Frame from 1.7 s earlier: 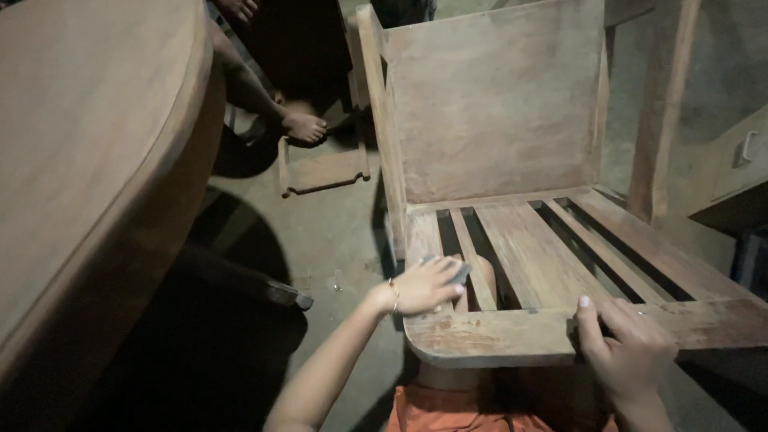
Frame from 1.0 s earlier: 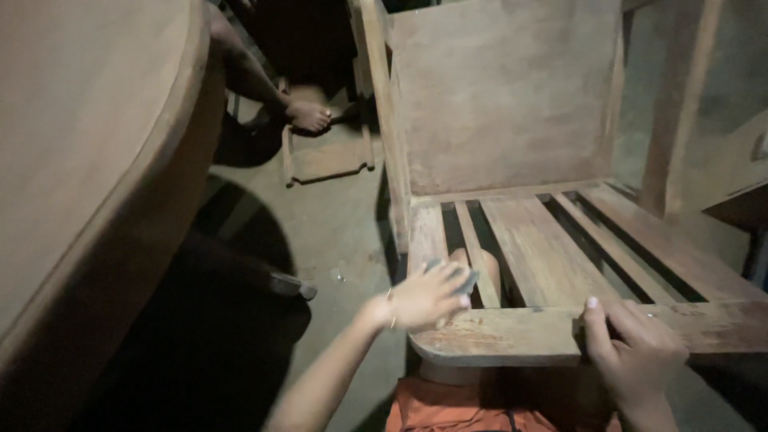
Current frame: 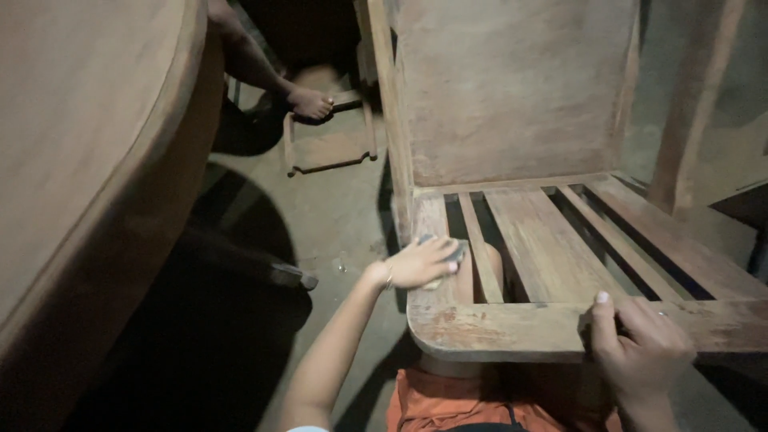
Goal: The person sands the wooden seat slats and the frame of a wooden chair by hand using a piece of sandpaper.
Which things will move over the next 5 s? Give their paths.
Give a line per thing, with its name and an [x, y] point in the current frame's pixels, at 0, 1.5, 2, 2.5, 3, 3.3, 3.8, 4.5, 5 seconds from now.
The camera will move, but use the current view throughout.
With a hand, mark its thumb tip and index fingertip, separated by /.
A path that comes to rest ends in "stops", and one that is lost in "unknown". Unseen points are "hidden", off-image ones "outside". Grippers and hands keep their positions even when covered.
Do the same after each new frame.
folded dark gray sandpaper: [448, 257] [450, 243] [449, 278] [456, 253] [455, 232] [453, 269] [450, 219] [448, 221] [448, 230]
left hand: [437, 278]/[449, 268] [448, 259]/[453, 255] [450, 305]/[456, 287] [459, 272]/[458, 266] [462, 242]/[463, 240] [461, 289]/[462, 268] [465, 226]/[455, 213] [461, 226]/[452, 219] [454, 246]/[453, 244]
right hand: [609, 292]/[614, 333] [611, 297]/[610, 330] [611, 300]/[610, 332] [607, 300]/[609, 333] [608, 297]/[608, 324] [612, 298]/[612, 335] [607, 294]/[605, 321] [604, 295]/[606, 329] [609, 303]/[613, 339]

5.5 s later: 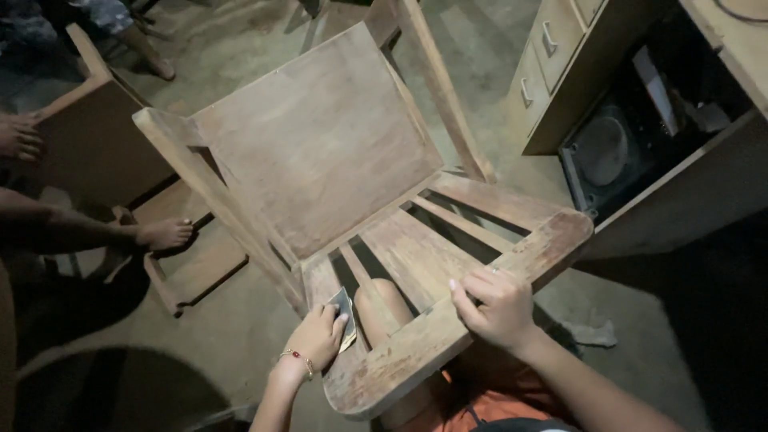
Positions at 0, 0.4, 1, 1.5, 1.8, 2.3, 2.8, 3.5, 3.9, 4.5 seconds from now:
folded dark gray sandpaper: [342, 316] [336, 298] [331, 301] [325, 302] [333, 283] [341, 288] [347, 326] [338, 306] [334, 296] [329, 290]
left hand: [343, 311]/[339, 313] [341, 271]/[336, 276] [344, 272]/[331, 271] [343, 301]/[335, 291] [347, 295]/[340, 295] [351, 290]/[343, 294] [347, 329]/[356, 313] [343, 301]/[342, 305] [344, 304]/[341, 305] [338, 305]/[337, 298]
right hand: [455, 278]/[472, 304] [452, 271]/[468, 297] [444, 272]/[459, 296] [443, 273]/[458, 295] [440, 276]/[458, 299] [441, 274]/[457, 297] [444, 272]/[458, 295] [443, 273]/[455, 294] [441, 275]/[459, 299] [443, 275]/[454, 292]

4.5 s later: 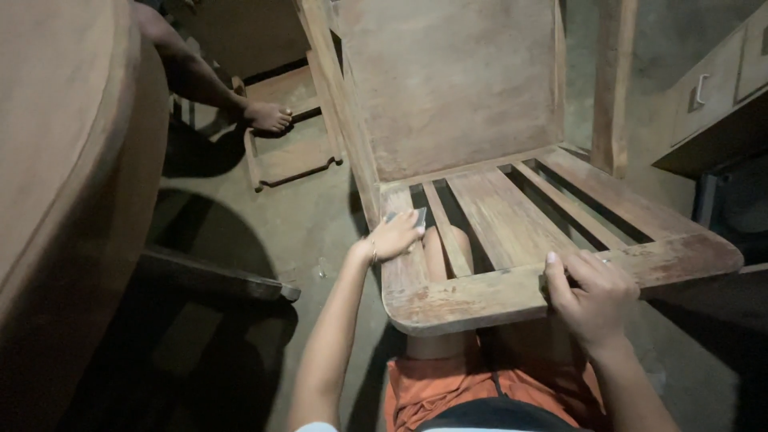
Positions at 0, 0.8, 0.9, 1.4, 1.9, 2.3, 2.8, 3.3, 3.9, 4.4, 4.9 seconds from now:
folded dark gray sandpaper: [410, 224] [420, 259] [419, 270] [421, 243] [420, 231] [431, 274] [447, 268] [460, 262] [430, 270] [505, 268] [501, 275]
left hand: [414, 242]/[414, 235] [425, 277]/[434, 252] [427, 285]/[438, 256] [429, 255]/[433, 237] [435, 241]/[439, 228] [432, 273]/[444, 258] [346, 249]/[357, 232] [388, 271]/[390, 243] [399, 309]/[423, 278] [516, 315]/[511, 287] [518, 352]/[495, 290]
right hand: [555, 254]/[556, 277] [561, 262]/[580, 297] [563, 260]/[582, 298] [565, 262]/[579, 297] [563, 261]/[576, 295] [539, 254]/[553, 280] [431, 312]/[420, 282] [454, 304]/[435, 286] [428, 308]/[414, 299] [505, 311]/[486, 300] [501, 326]/[483, 310]

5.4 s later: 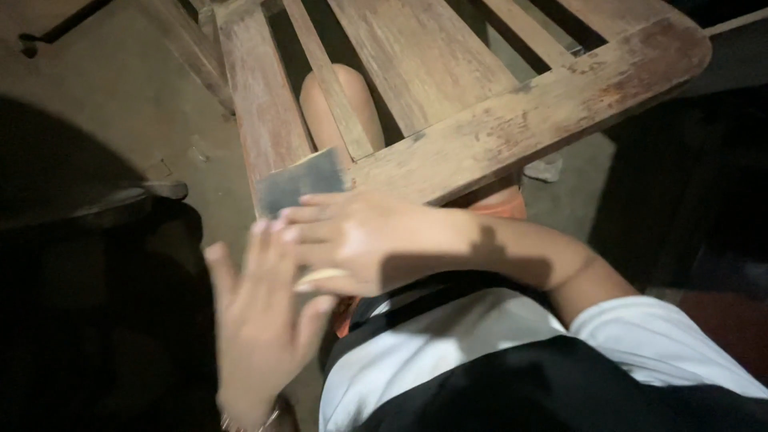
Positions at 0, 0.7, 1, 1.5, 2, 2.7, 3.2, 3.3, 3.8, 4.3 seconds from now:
folded dark gray sandpaper: [306, 198] [278, 212] [365, 183] [346, 225] [221, 289] [214, 240] [422, 157] [300, 187] [438, 150] [204, 248]
left hand: [327, 295]/[307, 236] [350, 315]/[319, 238] [409, 283]/[369, 202] [419, 343]/[385, 266] [274, 333]/[239, 289] [253, 285]/[249, 243] [407, 218]/[404, 202] [318, 243]/[328, 208] [441, 220]/[432, 186] [260, 282]/[232, 234]
right hand: [306, 292]/[278, 262] [304, 296]/[272, 270] [389, 261]/[380, 254] [358, 273]/[338, 248] [201, 346]/[247, 334] [182, 314]/[249, 304] [386, 196]/[381, 175] [269, 246]/[274, 231] [414, 196]/[396, 192] [167, 336]/[205, 308]

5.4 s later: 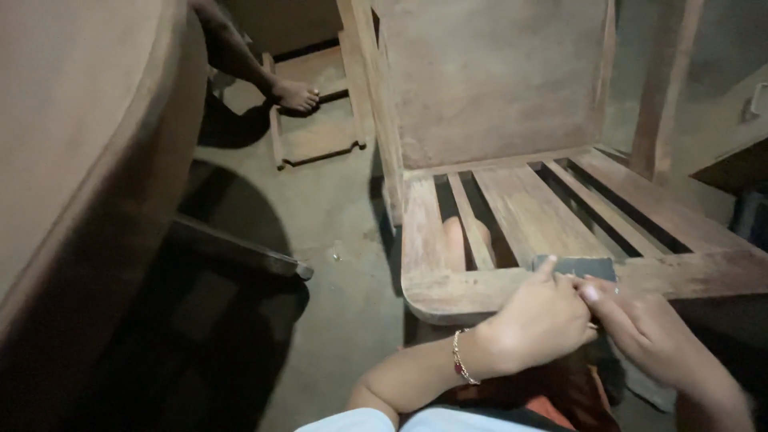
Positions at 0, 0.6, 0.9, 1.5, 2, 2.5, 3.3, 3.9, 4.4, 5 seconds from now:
folded dark gray sandpaper: [575, 274] [515, 283] [518, 282] [531, 286] [523, 281] [525, 261] [518, 243] [563, 247] [465, 237] [454, 236]
left hand: [582, 331]/[570, 321] [546, 324]/[523, 247] [545, 324]/[532, 250] [538, 328]/[531, 270] [519, 326]/[518, 270] [514, 333]/[514, 282] [545, 331]/[539, 267] [574, 320]/[574, 279] [510, 306]/[520, 276] [470, 298]/[475, 292]
right hand: [582, 293]/[571, 319] [600, 284]/[586, 268] unknown

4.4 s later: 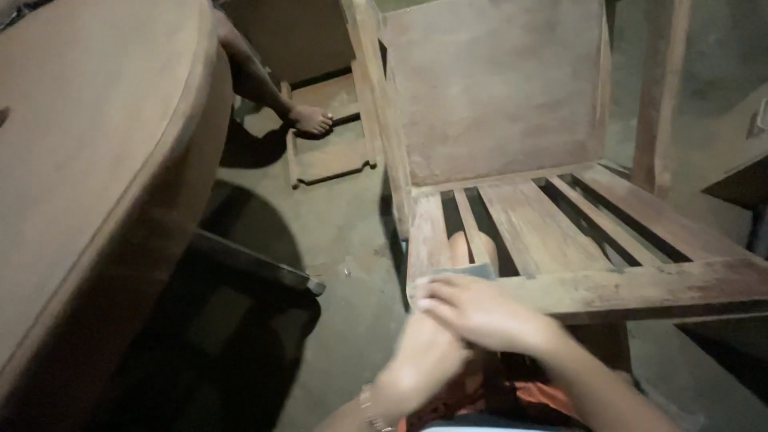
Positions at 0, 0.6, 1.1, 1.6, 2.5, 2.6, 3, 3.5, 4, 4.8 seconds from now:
folded dark gray sandpaper: [462, 278] [451, 277] [566, 278] [535, 279] [566, 286] [562, 282] [446, 278] [472, 274] [543, 273] [551, 291]
left hand: [509, 348]/[520, 318] [468, 339]/[473, 333] [559, 332]/[557, 330] [534, 338]/[540, 309] [552, 342]/[550, 313] [543, 343]/[550, 312] [447, 336]/[453, 315] [454, 327]/[459, 310] [527, 328]/[526, 291] [529, 359]/[533, 310]
right hand: [426, 308]/[425, 300] [409, 296]/[415, 286] [545, 267]/[534, 282] [496, 280]/[497, 283] [525, 286]/[526, 300] [521, 284]/[518, 295] [415, 292]/[417, 291] [430, 285]/[427, 288] [513, 277]/[513, 290] [522, 287]/[520, 301]

